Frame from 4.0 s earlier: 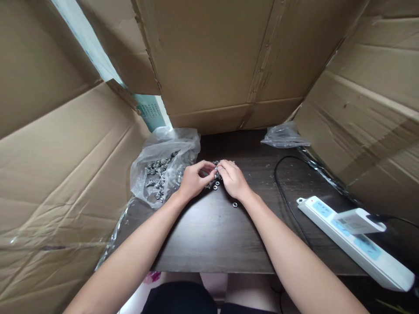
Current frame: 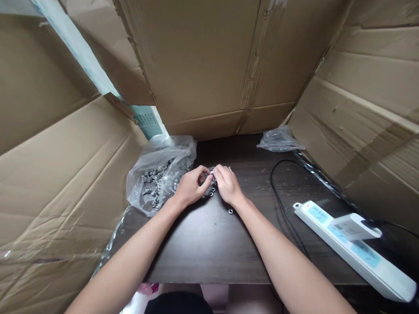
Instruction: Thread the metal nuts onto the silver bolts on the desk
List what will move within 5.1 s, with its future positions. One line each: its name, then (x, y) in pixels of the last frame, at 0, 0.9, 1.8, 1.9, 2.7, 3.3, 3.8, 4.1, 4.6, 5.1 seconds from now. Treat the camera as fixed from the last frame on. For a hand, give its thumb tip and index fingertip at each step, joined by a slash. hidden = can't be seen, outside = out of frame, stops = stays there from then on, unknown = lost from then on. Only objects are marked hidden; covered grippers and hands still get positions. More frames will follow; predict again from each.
silver bolt with nut: (212, 173) (205, 175) (204, 175) (204, 175) (208, 174) (210, 175) (211, 178) (202, 178) hidden hidden
left hand: (210, 177)/(208, 177) (204, 173)/(202, 181) (203, 173)/(201, 181) (204, 173)/(201, 181) (208, 178)/(209, 179) (213, 182)/(209, 185) (213, 184)/(211, 185) (196, 178)/(188, 186) (161, 167)/(156, 180) (198, 183)/(203, 175)
right hand: (214, 169)/(215, 179) (207, 175)/(207, 176) (206, 177)/(205, 176) (207, 176)/(204, 173) (211, 173)/(206, 170) (213, 172)/(208, 172) (210, 175)/(208, 174) (217, 166)/(216, 169) (217, 165)/(218, 174) (212, 178)/(209, 177)

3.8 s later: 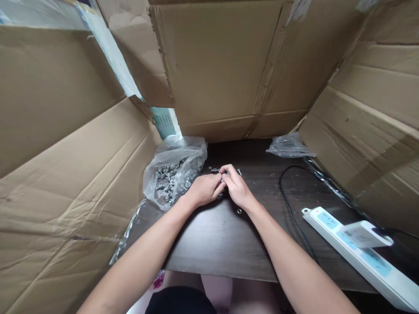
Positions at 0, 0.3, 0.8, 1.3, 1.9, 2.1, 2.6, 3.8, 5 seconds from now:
left hand: (223, 183)/(221, 184) (209, 176)/(202, 183) (175, 164)/(170, 176) (210, 181)/(215, 174) (212, 181)/(218, 176) (217, 179)/(220, 172) (219, 172)/(219, 167) (221, 175)/(217, 173) (220, 175)/(217, 173)
right hand: (222, 174)/(220, 173) (230, 166)/(228, 169) (230, 165)/(230, 173) (223, 178)/(220, 176) (217, 182)/(215, 180) (220, 177)/(217, 178) (219, 174)/(218, 176) (221, 175)/(217, 169) (221, 173)/(218, 169)

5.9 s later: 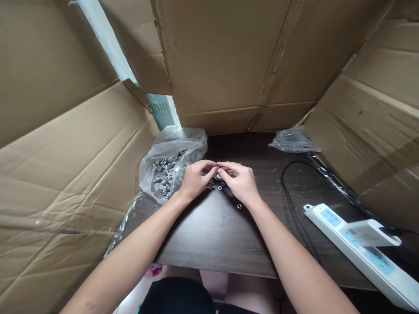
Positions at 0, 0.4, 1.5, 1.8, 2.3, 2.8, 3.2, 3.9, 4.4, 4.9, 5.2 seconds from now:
left hand: (217, 167)/(218, 166) (214, 166)/(216, 158) (219, 168)/(218, 158) (222, 168)/(219, 158) (221, 168)/(219, 162) (220, 168)/(214, 166) (219, 170)/(217, 168) (221, 173)/(221, 175) stops
right hand: (220, 169)/(216, 164) (218, 179)/(212, 178) (223, 166)/(224, 162) (222, 166)/(225, 162) (222, 167)/(221, 163) (220, 165)/(219, 167) (221, 169)/(218, 168) (223, 164)/(225, 177) (223, 167)/(226, 176) stops

